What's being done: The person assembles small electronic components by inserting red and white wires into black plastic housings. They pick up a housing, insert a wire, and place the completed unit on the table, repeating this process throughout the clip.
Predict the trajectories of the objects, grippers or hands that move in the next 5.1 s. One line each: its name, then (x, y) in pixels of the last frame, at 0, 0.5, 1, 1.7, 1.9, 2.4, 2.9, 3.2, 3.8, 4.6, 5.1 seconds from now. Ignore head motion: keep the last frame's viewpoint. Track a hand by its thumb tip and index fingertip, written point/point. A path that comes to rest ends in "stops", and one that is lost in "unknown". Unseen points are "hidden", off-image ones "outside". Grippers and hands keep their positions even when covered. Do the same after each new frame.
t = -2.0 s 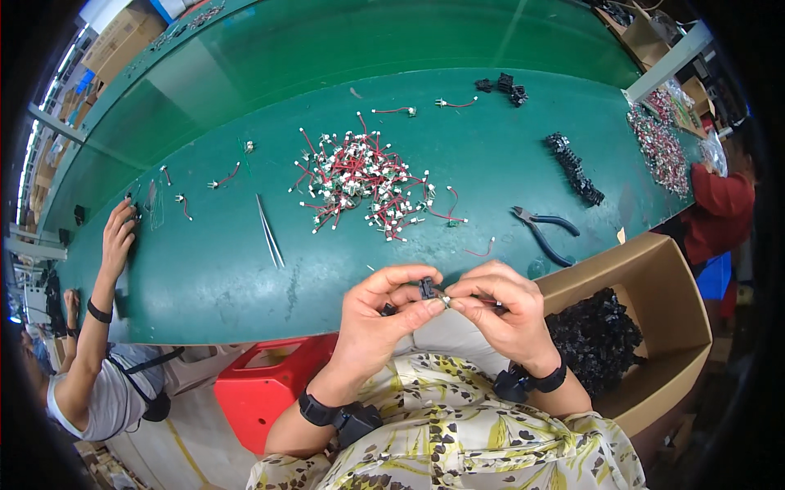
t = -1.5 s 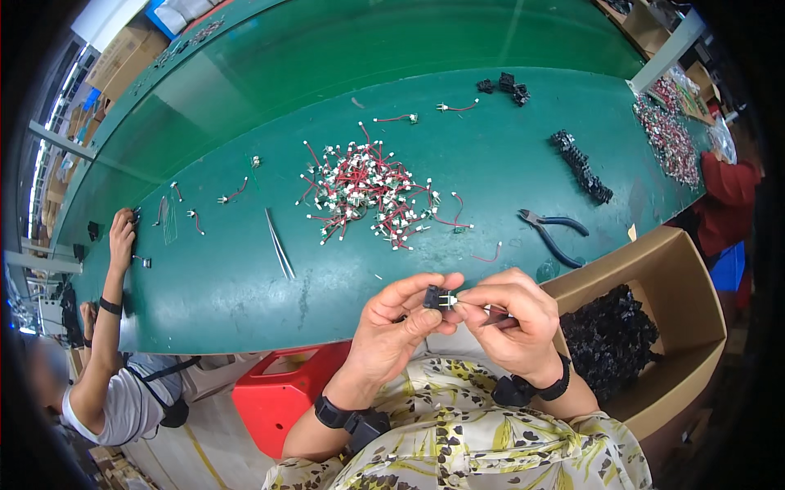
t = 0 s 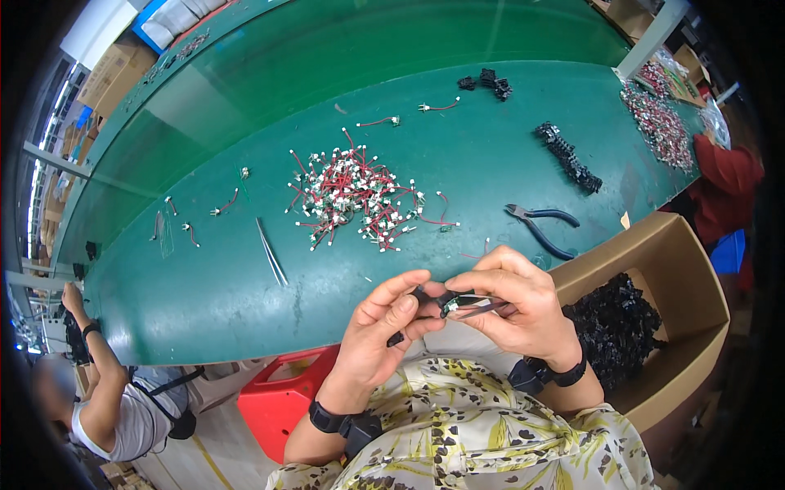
metal tweezers: (483, 310) (483, 328) (482, 314) (453, 312) (457, 307) (452, 307) (466, 191) (465, 174) (467, 179) (479, 236) (508, 260)
black plastic housing: (446, 301) (448, 316) (437, 316) (431, 308) (428, 305) (188, 285) (147, 287) stops
red wire with white connector: (464, 304) (454, 329) (462, 334) (294, 306) (261, 297) (203, 278) (152, 276) stops
red wire with white connector: hidden hidden hidden hidden hidden hidden hidden hidden hidden (462, 243) (481, 259)
left hand: (409, 303)/(419, 271) (431, 315)/(441, 297) (439, 332)/(437, 302) (440, 316)/(434, 298) (434, 313)/(426, 295) (183, 287)/(177, 278) (358, 289)/(377, 266) (392, 283)/(411, 262) (404, 277)/(422, 260) (426, 257)/(438, 264) (413, 273)/(439, 247)
right hand: (466, 313)/(455, 283) (471, 331)/(454, 303) (485, 323)/(481, 302) (459, 321)/(456, 304) (466, 312)/(462, 296) (453, 318)/(453, 298) (451, 201)/(471, 196) (448, 184)/(463, 186) (456, 188)/(468, 190) (460, 254)/(455, 249) (472, 275)/(469, 262)

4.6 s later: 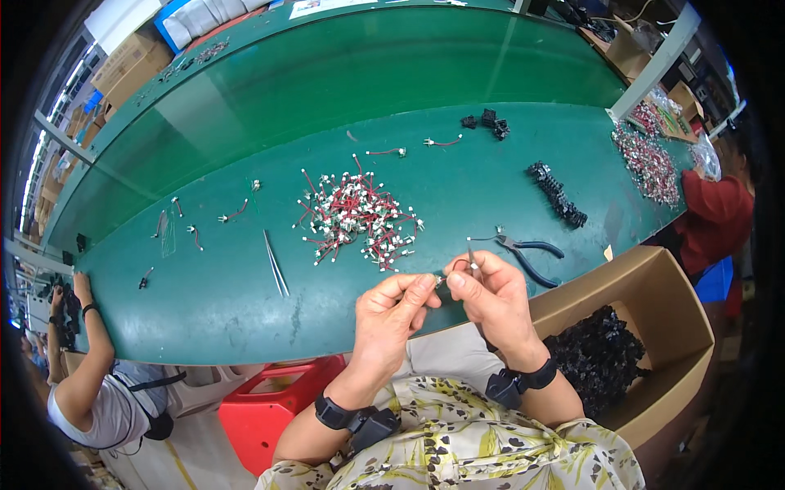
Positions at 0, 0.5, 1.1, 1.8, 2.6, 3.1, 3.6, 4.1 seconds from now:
metal tweezers: (472, 261) (497, 284) (496, 301) (496, 319) (498, 323) (491, 331) (489, 333) (474, 316)
black plastic housing: hidden (426, 295) (441, 298) (474, 305) (461, 299) (463, 305) (462, 306) (466, 311)
red wire with white connector: (456, 267) (473, 281) (475, 294) (483, 311) (486, 305) (479, 313) stops
left hand: (424, 278)/(433, 285) (410, 292)/(435, 270) (418, 300)/(431, 288) (429, 304)/(437, 309) (435, 335)/(434, 293) (447, 343)/(441, 304) (452, 341)/(445, 307) (449, 335)/(450, 302)
right hand: (455, 276)/(450, 272) (463, 296)/(462, 284) (461, 311)/(463, 300) (466, 324)/(464, 311) (464, 325)/(468, 306) (465, 329)/(468, 312) (465, 328)/(466, 315) (471, 327)/(471, 309)

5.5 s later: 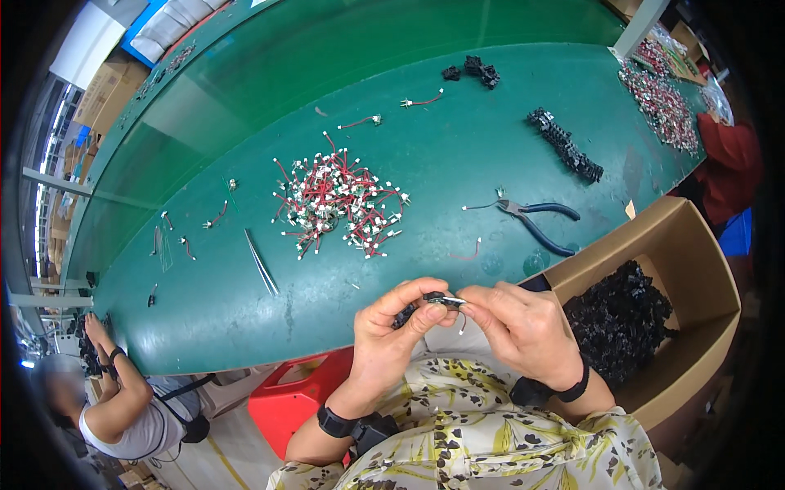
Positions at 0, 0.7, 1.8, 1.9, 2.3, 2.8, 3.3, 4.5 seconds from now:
metal tweezers: (456, 301) (477, 303) (502, 220) (499, 217) (494, 204) (507, 277) stops
black plastic housing: (435, 299) (420, 302) (159, 306) (158, 306) (148, 302) stops
black plastic housing: hidden hidden hidden hidden (373, 300) (414, 316) (407, 321) (424, 299)
red wire with white connector: (462, 322) (448, 323) hidden hidden (154, 296) stops
red wire with white connector: (483, 206) (483, 206) (483, 206) (483, 206) (475, 199) (472, 309) (470, 315) (486, 291)
left hand: (440, 311)/(441, 287) (426, 317)/(417, 286) (181, 316)/(162, 302) (186, 317)/(169, 297) (344, 288)/(391, 263) (390, 302)/(430, 280) (414, 326)/(425, 279) (447, 308)/(448, 270)
right hand: (471, 309)/(469, 297) (462, 313)/(462, 296) (492, 234)/(495, 214) (495, 227)/(496, 209) (492, 210)/(498, 205) (489, 299)/(485, 289) (495, 300)/(482, 302) (476, 303)/(473, 287)

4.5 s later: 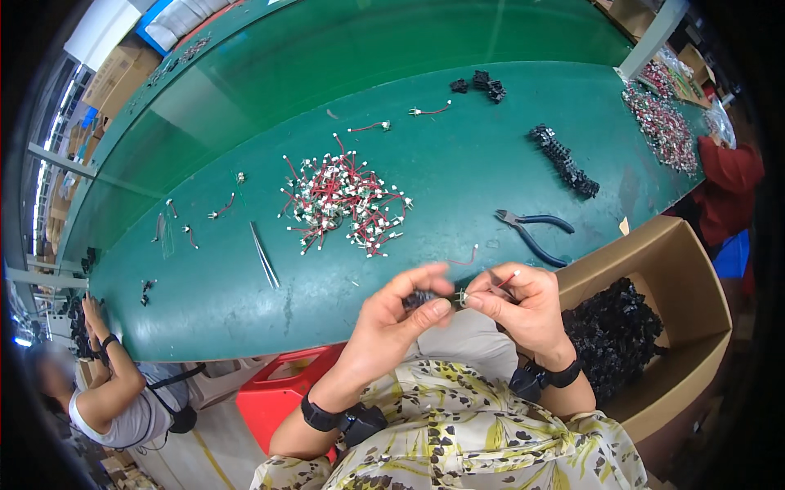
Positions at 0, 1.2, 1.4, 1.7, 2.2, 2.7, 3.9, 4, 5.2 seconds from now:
metal tweezers: (500, 284) (478, 320) (477, 318) (470, 325) (469, 339) (450, 326) (507, 310) (509, 306) (420, 321)
black plastic housing: (421, 299) (409, 317) (412, 318) (415, 313) (418, 326) (398, 323) (476, 292) (474, 294) (392, 318)
red wire with white connector: (481, 294) (464, 327) (463, 324) (458, 321) (462, 334) (431, 329) (509, 305) (510, 307) (419, 345)
left hand: (443, 308)/(446, 273) (404, 334)/(409, 289) (410, 341)/(412, 293) (421, 341)/(419, 291) (426, 350)/(424, 302) (416, 340)/(414, 300) (473, 298)/(483, 281) (475, 302)/(483, 282) (405, 327)/(411, 306)
right hand: (471, 306)/(468, 290) (437, 331)/(445, 311) (436, 330)/(443, 310) (435, 324)/(441, 306) (442, 328)/(446, 318) (419, 326)/(423, 313) (508, 303)/(490, 278) (510, 304)/(491, 279) (436, 334)/(429, 311)

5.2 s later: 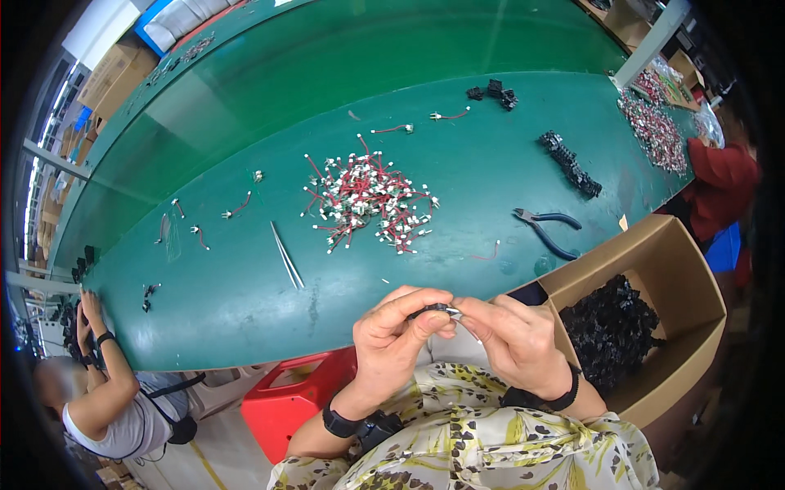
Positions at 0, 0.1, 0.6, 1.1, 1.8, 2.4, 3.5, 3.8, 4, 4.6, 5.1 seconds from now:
metal tweezers: (454, 312) (445, 311) (473, 302) (459, 191) (481, 182) (484, 206) (493, 202) (504, 239) (509, 271) (510, 310) (510, 318)
black plastic housing: (437, 307) (426, 306) (210, 291) (150, 288) stops
black plastic housing: hidden hidden hidden (358, 284) (420, 287) (429, 275) (427, 260) (444, 259) (451, 280) (451, 298) (452, 297)
red wire with white connector: (466, 330) (458, 330) (231, 284) (148, 274) stops
red wire with white connector: hidden hidden hidden hidden (469, 186) (468, 214) (478, 204) (486, 250) (489, 286) (486, 309) (484, 314)
left hand: (442, 318)/(445, 297) (431, 316)/(433, 297) (206, 298)/(199, 283) (359, 292)/(359, 250) (415, 297)/(420, 262) (416, 289)/(417, 260) (440, 259)/(448, 239) (430, 258)/(451, 233) (448, 290)/(455, 258) (460, 311)/(456, 275) (441, 318)/(450, 277)
right hand: (468, 324)/(464, 301) (458, 325)/(453, 302) (465, 311)/(463, 290) (450, 198)/(456, 185) (470, 197)/(472, 190) (471, 221)/(473, 203) (476, 215)/(478, 205) (481, 258)/(478, 240) (479, 293)/(482, 271) (484, 311)/(485, 293) (481, 314)/(486, 295)

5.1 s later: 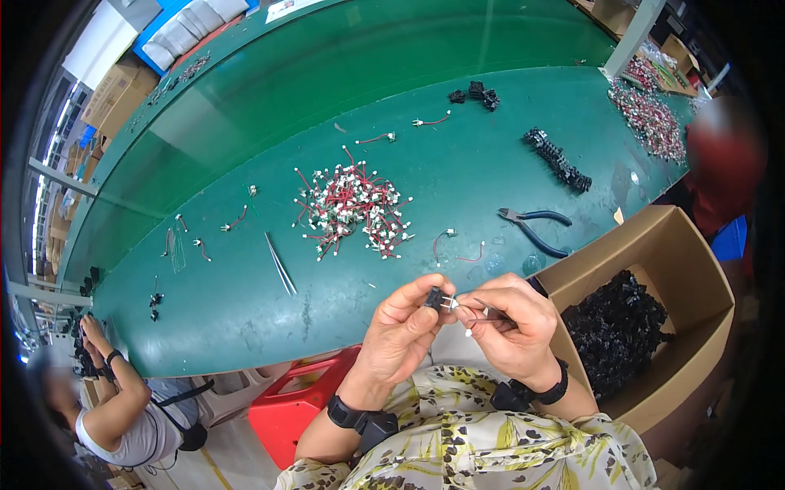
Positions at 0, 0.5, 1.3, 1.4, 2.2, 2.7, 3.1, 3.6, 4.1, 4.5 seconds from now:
metal tweezers: (493, 318) (484, 321) (479, 315) (482, 307) (469, 328) (461, 331) (444, 346) (475, 327) (496, 307) (464, 320)
black plastic housing: (435, 299) (446, 307) (444, 302) (440, 300) (440, 309) (422, 311) (408, 310) (413, 297) (452, 308) (443, 312)
red wire with white connector: (466, 315) (463, 310) (466, 301) (468, 293) (458, 310) (440, 316) (425, 323) (412, 307) (446, 347) (440, 345)
left hand: (425, 319)/(433, 279) (447, 325)/(447, 288) (448, 321)/(449, 284) (447, 319)/(449, 285) (438, 323)/(449, 294) (421, 328)/(420, 295) (407, 327)/(415, 297) (407, 312)/(421, 283) (455, 323)/(460, 294) (447, 326)/(451, 298)
right hand: (465, 315)/(467, 296) (468, 311)/(466, 302) (463, 308)/(463, 296) (465, 311)/(464, 299) (472, 315)/(457, 304) (444, 317)/(436, 306) (439, 321)/(423, 309) (443, 325)/(441, 304) (468, 317)/(470, 298) (480, 327)/(479, 316)

